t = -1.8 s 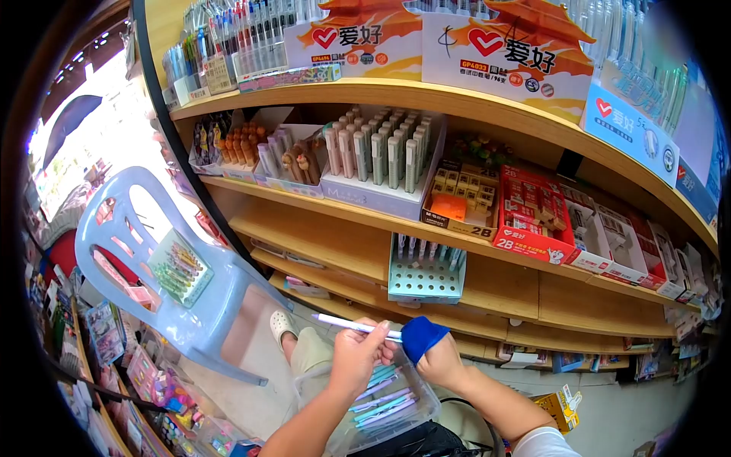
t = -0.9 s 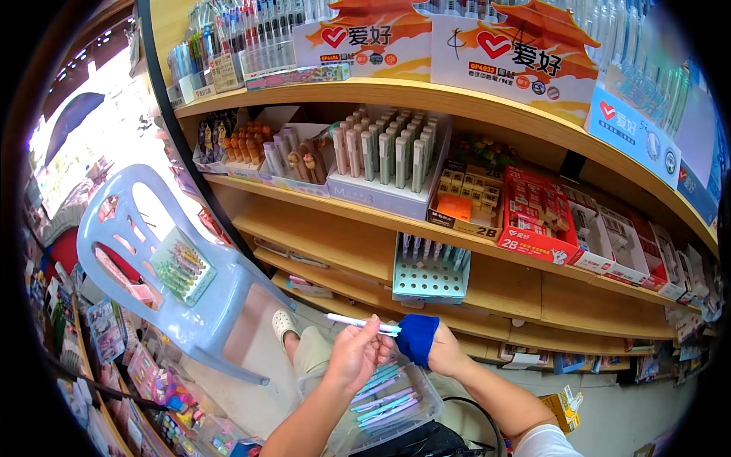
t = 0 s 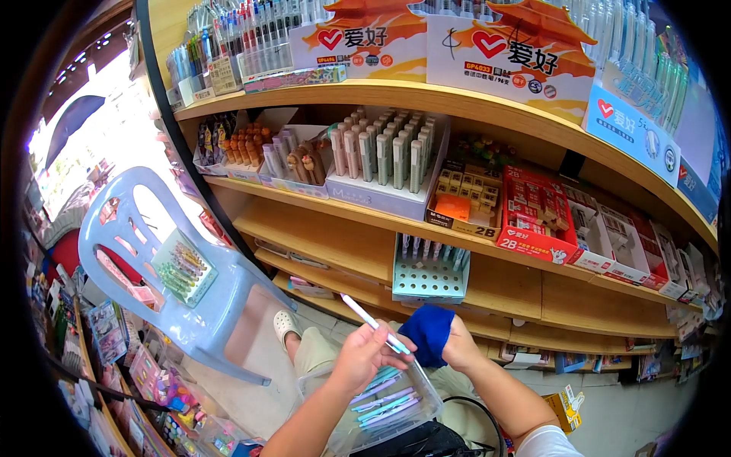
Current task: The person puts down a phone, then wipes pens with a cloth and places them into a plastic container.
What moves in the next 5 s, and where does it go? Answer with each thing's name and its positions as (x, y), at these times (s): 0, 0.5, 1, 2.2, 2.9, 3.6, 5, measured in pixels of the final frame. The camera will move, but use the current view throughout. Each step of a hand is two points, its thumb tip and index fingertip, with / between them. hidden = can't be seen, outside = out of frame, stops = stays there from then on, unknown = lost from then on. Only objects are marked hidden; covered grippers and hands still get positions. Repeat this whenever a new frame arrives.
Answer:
white and pastel pens: (375, 324) (398, 331) (420, 332) (426, 345) (424, 341) (425, 341) (422, 328)
blue cloth: (427, 334) (453, 317) (447, 328) (441, 326) (442, 333) (453, 324) (431, 341)
left hand: (383, 325)/(394, 336) (416, 351)/(413, 351) (430, 360)/(418, 363) stops
right hand: (419, 328)/(418, 333) (454, 313)/(445, 299) (444, 322)/(433, 318) (432, 326)/(432, 330) (431, 327)/(427, 330) (448, 306)/(447, 316) (422, 346)/(422, 349)

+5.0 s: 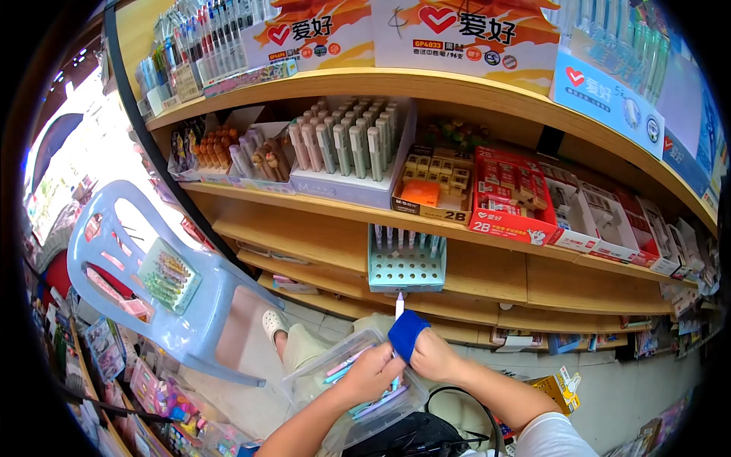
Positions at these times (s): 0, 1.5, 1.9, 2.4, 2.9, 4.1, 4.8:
white and pastel pens: (397, 320) (345, 320) (307, 339) (303, 347) (337, 314) (343, 315) (344, 316)
blue cloth: (407, 332) (456, 290) (452, 303) (420, 345) (377, 316) (376, 304) (370, 302)
left hand: (407, 358)/(402, 358) (349, 335)/(359, 334) (311, 356)/(316, 368) (303, 368)/(316, 374) (333, 322)/(351, 334) (339, 326)/(351, 333) (340, 326)/(351, 333)
right hand: (397, 338)/(398, 341) (459, 272)/(451, 272) (448, 283)/(443, 284) (423, 313)/(417, 317) (370, 290)/(361, 299) (367, 278)/(367, 294) (360, 280)/(359, 293)

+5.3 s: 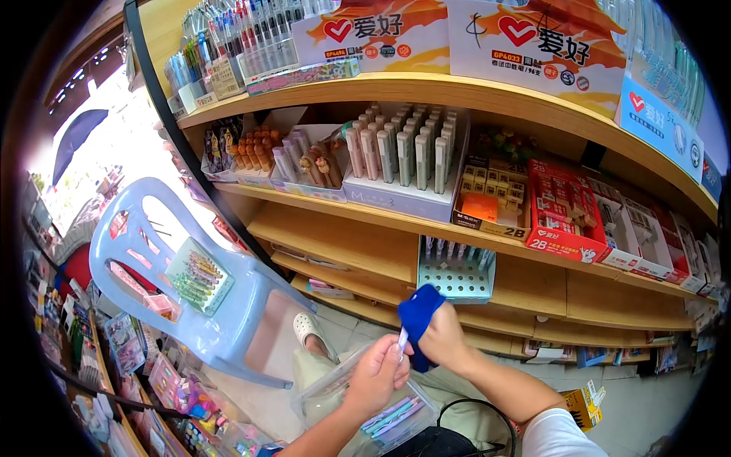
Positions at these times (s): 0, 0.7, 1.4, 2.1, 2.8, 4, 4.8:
white and pastel pens: (402, 339) (402, 339) (401, 340) (401, 320) (397, 337) (399, 345) (403, 346)
blue cloth: (419, 320) (419, 321) (423, 317) (411, 337) (415, 340) (428, 327) (422, 336)
right hand: (406, 312)/(411, 316) (403, 313)/(408, 312) (415, 305)/(414, 308) (401, 338)/(395, 336) (403, 334)/(397, 336) (419, 313)/(413, 320) (415, 334)/(410, 335)

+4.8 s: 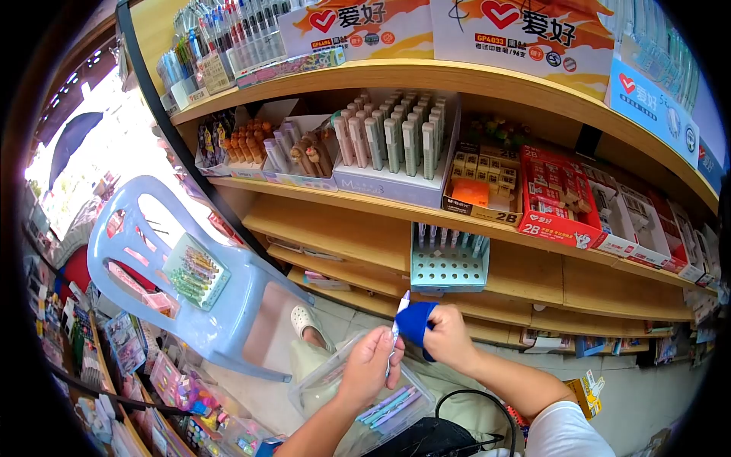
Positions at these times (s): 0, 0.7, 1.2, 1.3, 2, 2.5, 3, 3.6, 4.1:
white and pastel pens: (395, 334) (401, 331) (404, 330) (404, 328) (406, 330) (405, 330) (406, 334) (412, 334) (416, 335)
blue cloth: (415, 323) (424, 330) (425, 327) (431, 319) (432, 314) (432, 317) (433, 319) (442, 313) (442, 320)
left hand: (391, 333)/(401, 346) (400, 337)/(405, 346) (402, 338)/(405, 346) (403, 337)/(405, 345) (406, 337)/(406, 344) (410, 340)/(406, 344) (411, 341)/(405, 345) (422, 347)/(408, 347) (410, 345)/(407, 347)
right hand: (407, 321)/(402, 323) (414, 319)/(411, 319) (418, 313)/(414, 315) (424, 299)/(419, 301) (424, 304)/(419, 307) (425, 305)/(421, 308) (425, 306)/(421, 308) (438, 301)/(431, 304) (438, 306)/(433, 309)

